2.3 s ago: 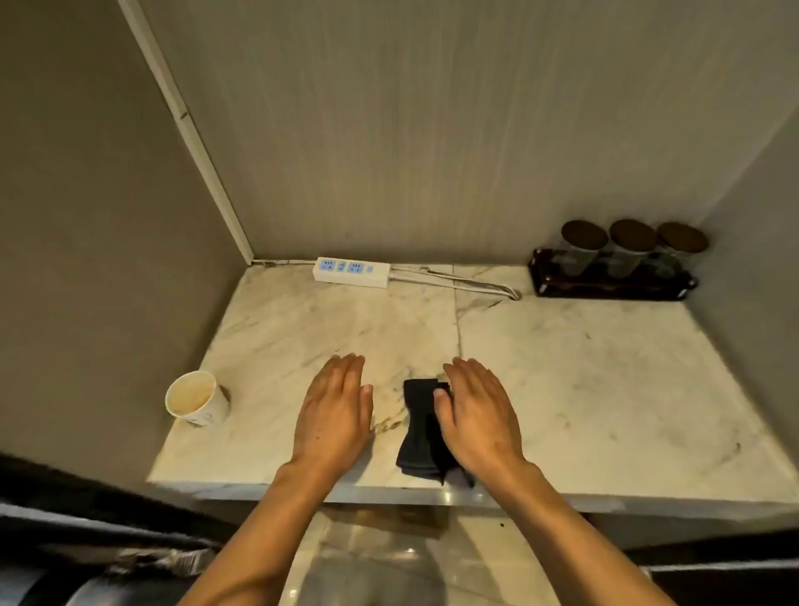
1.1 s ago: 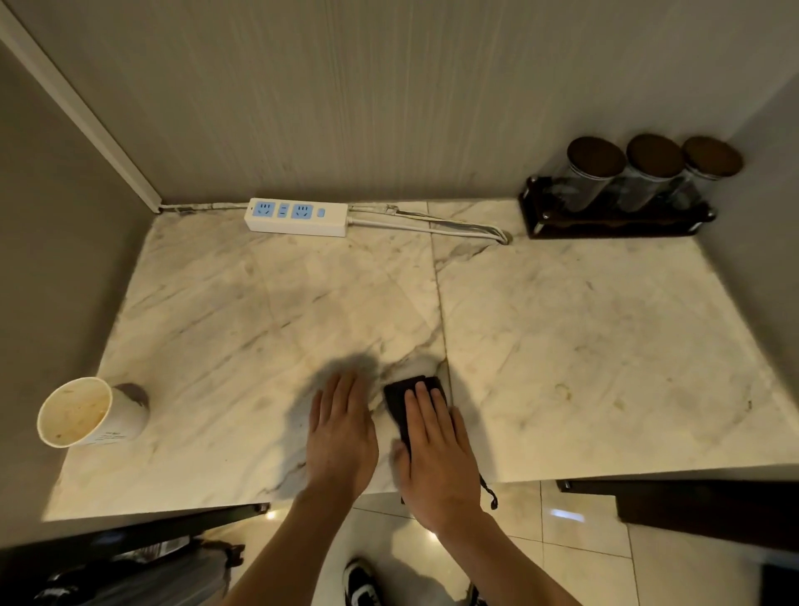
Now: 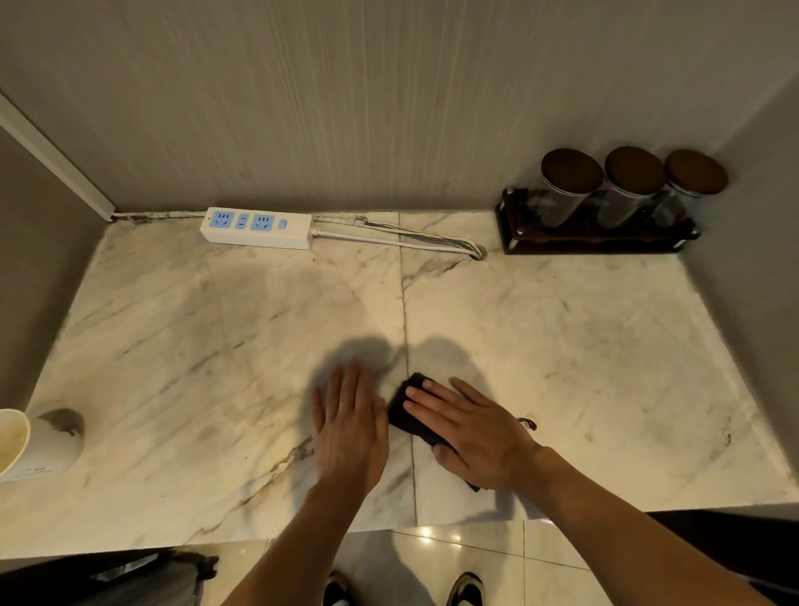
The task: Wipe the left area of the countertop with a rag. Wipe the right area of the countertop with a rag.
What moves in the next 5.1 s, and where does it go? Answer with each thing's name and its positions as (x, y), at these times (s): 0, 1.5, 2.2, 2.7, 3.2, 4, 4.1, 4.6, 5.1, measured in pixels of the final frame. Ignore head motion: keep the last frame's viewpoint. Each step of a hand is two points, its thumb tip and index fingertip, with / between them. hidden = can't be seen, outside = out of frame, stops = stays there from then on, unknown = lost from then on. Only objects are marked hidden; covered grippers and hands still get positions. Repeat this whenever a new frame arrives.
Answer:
black folded rag: (444, 430) (431, 296) (463, 324) (482, 391) (486, 452) (502, 445) (497, 425) (490, 374) (485, 318)
left hand: (376, 398)/(362, 364) (384, 405)/(367, 371) (385, 404)/(366, 371) (386, 404)/(366, 369) (399, 403)/(374, 368) (433, 428)/(399, 391) (433, 427)/(399, 390) (434, 426)/(399, 389) (429, 429)/(398, 397)
right hand: (433, 438)/(410, 395) (415, 292)/(419, 257) (446, 311)/(480, 286) (462, 379)/(495, 353) (463, 452)/(486, 412) (488, 453)/(463, 407) (486, 438)/(459, 394) (481, 380)/(456, 340) (473, 318)/(466, 281)

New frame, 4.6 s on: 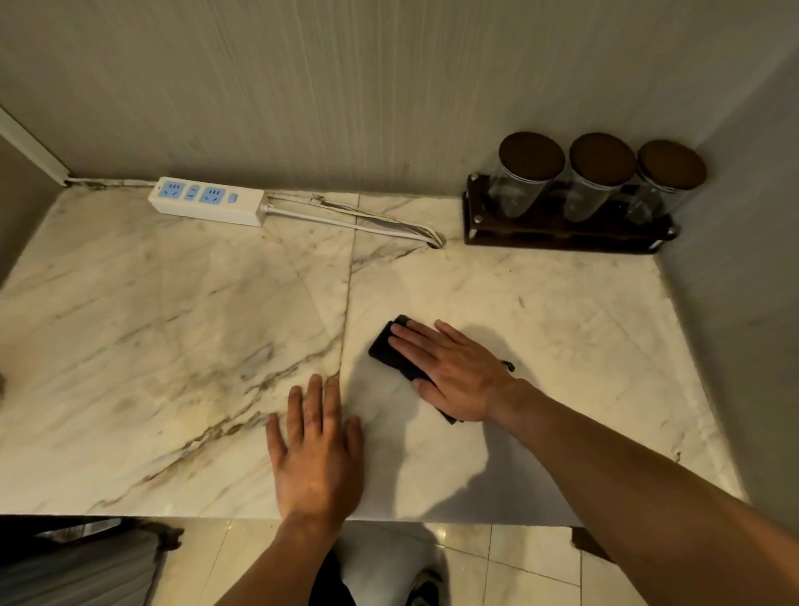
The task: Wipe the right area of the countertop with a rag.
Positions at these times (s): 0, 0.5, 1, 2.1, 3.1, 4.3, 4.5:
black folded rag: (424, 367) (429, 309) (442, 288) (465, 391) (491, 463) (489, 308) (494, 296)
left hand: (352, 416)/(324, 376) (352, 419)/(327, 383) (351, 420)/(329, 386) (352, 419)/(328, 378) (377, 414)/(361, 377) (394, 401)/(371, 377) (394, 402)/(371, 377)
right hand: (414, 373)/(395, 329) (417, 308)/(415, 268) (427, 279)/(444, 246) (443, 378)/(477, 346) (471, 470)/(461, 415) (474, 308)/(473, 266) (479, 289)/(489, 251)

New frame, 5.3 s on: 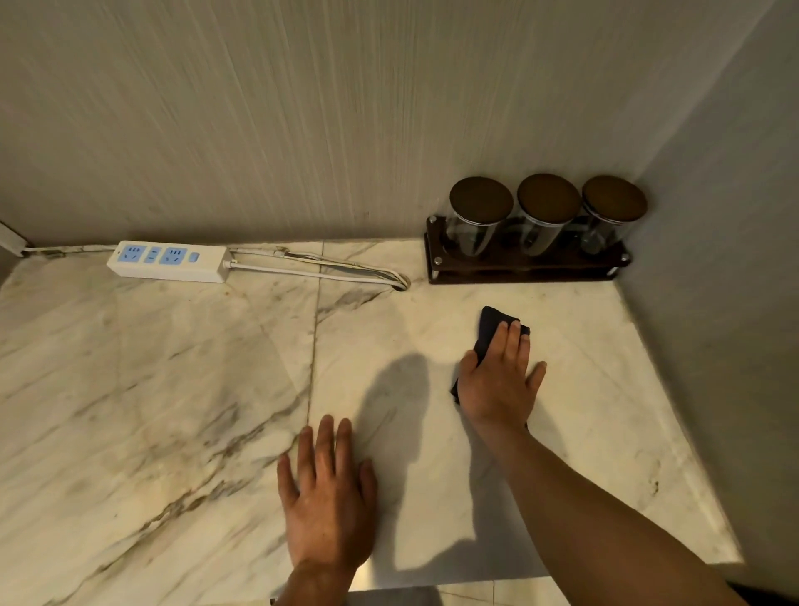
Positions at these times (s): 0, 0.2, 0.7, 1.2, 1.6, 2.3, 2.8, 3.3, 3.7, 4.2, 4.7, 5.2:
black folded rag: (492, 362) (502, 392) (522, 469) (539, 522) (558, 526) (546, 437) (530, 348) (559, 326) (581, 335) (608, 392) (644, 471) (692, 552)
left hand: (365, 461)/(343, 430) (367, 462)/(344, 429) (366, 465)/(342, 421) (373, 471)/(353, 434) (444, 456)/(421, 413) (452, 458)/(421, 417) (447, 454)/(423, 418) (446, 454)/(422, 420) (444, 453)/(421, 420) (447, 456)/(422, 415) stops
right hand: (478, 351)/(510, 322) (487, 378)/(521, 349) (503, 453)/(537, 415) (513, 508)/(532, 448) (529, 523)/(518, 460) (533, 444)/(511, 392) (515, 354)/(507, 310) (544, 317)/(561, 286) (568, 326)/(601, 307) (594, 378)/(633, 359) (630, 455)/(676, 435) (672, 536)/(705, 501)

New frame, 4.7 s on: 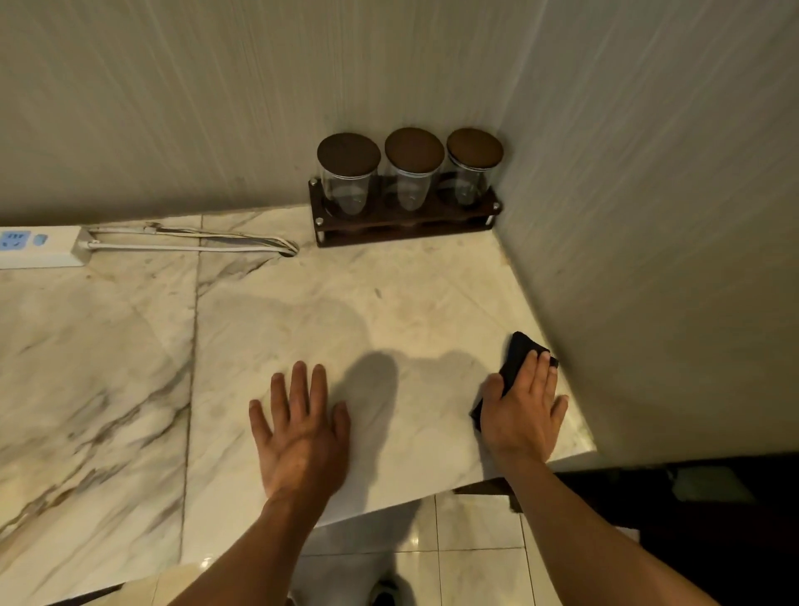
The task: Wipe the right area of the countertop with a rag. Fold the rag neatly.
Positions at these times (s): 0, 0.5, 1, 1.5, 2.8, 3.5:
black folded rag: (514, 389) (552, 447) (489, 491) outside (75, 490) (80, 490)
left hand: (339, 404)/(315, 364) (336, 408)/(313, 366) (279, 455)/(273, 428) (124, 539)/(163, 508) (49, 539)/(56, 534) (19, 500)/(25, 514)
right hand: (504, 377)/(541, 353) (538, 437)/(563, 404) (460, 523)/(481, 464) outside/(215, 548) (116, 432)/(113, 429) (139, 387)/(172, 356)

